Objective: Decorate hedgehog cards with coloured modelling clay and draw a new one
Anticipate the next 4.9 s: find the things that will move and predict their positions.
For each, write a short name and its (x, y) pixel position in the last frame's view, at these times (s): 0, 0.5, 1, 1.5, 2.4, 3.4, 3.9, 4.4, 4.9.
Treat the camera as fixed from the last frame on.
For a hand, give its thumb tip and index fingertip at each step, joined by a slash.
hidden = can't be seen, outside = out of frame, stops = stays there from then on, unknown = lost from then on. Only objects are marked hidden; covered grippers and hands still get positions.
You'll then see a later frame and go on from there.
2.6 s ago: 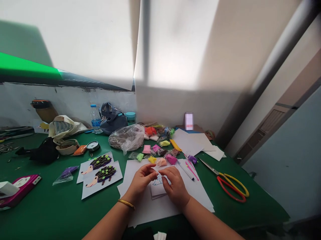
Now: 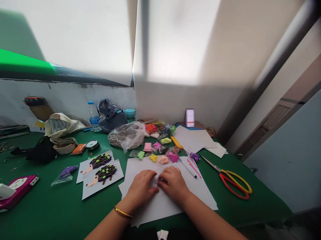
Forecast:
left hand: (155, 189)/(157, 176) (154, 189)/(159, 180) stops
right hand: (159, 182)/(159, 181) (165, 183)/(158, 180) (167, 181)/(158, 177) (166, 181)/(158, 176) (167, 182)/(158, 178) (168, 180)/(158, 175) stops

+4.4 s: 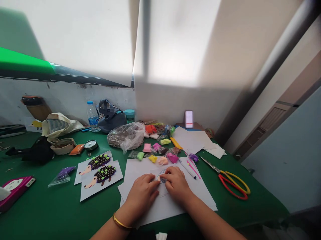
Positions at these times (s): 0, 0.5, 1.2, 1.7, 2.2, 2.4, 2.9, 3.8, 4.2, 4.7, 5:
left hand: (155, 192)/(161, 183) (155, 191)/(160, 182) (156, 186)/(159, 181) (156, 187)/(158, 179) (155, 188)/(158, 177) stops

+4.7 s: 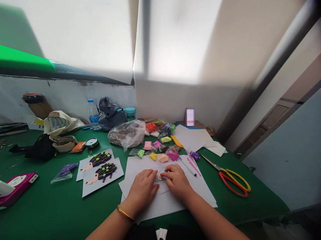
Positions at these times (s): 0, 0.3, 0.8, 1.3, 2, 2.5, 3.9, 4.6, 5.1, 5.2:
left hand: (156, 185)/(159, 172) (156, 185)/(158, 172) (156, 185)/(158, 173) (156, 185)/(158, 173) (156, 185)/(158, 173) (156, 185)/(158, 173) (156, 185)/(158, 173) (156, 185)/(158, 173) (155, 186)/(161, 178) (155, 185)/(160, 180)

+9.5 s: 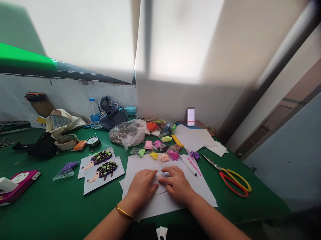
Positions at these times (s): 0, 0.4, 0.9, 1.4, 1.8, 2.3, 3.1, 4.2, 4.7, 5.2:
right hand: (169, 184)/(158, 181) (169, 186)/(157, 181) (169, 185)/(157, 177) (168, 186)/(156, 180) (167, 186)/(156, 181) (167, 187)/(155, 182) (168, 186)/(157, 179) (169, 185)/(157, 174) stops

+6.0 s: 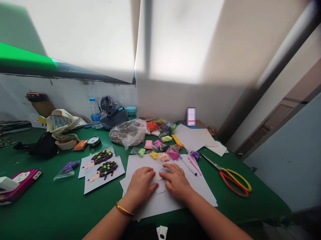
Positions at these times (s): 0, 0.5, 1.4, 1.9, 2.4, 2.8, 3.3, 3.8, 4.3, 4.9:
left hand: (156, 184)/(156, 174) (155, 184)/(156, 175) (156, 184)/(156, 174) (156, 184)/(156, 175) (156, 184)/(156, 174) (156, 184)/(156, 178) (156, 179)/(155, 177) (156, 179)/(155, 176) (150, 179)/(158, 178) (152, 181)/(160, 179)
right hand: (168, 181)/(159, 175) (169, 182)/(160, 178) (170, 184)/(161, 179) (170, 183)/(160, 178) (169, 183)/(160, 178) (171, 180)/(162, 168) stops

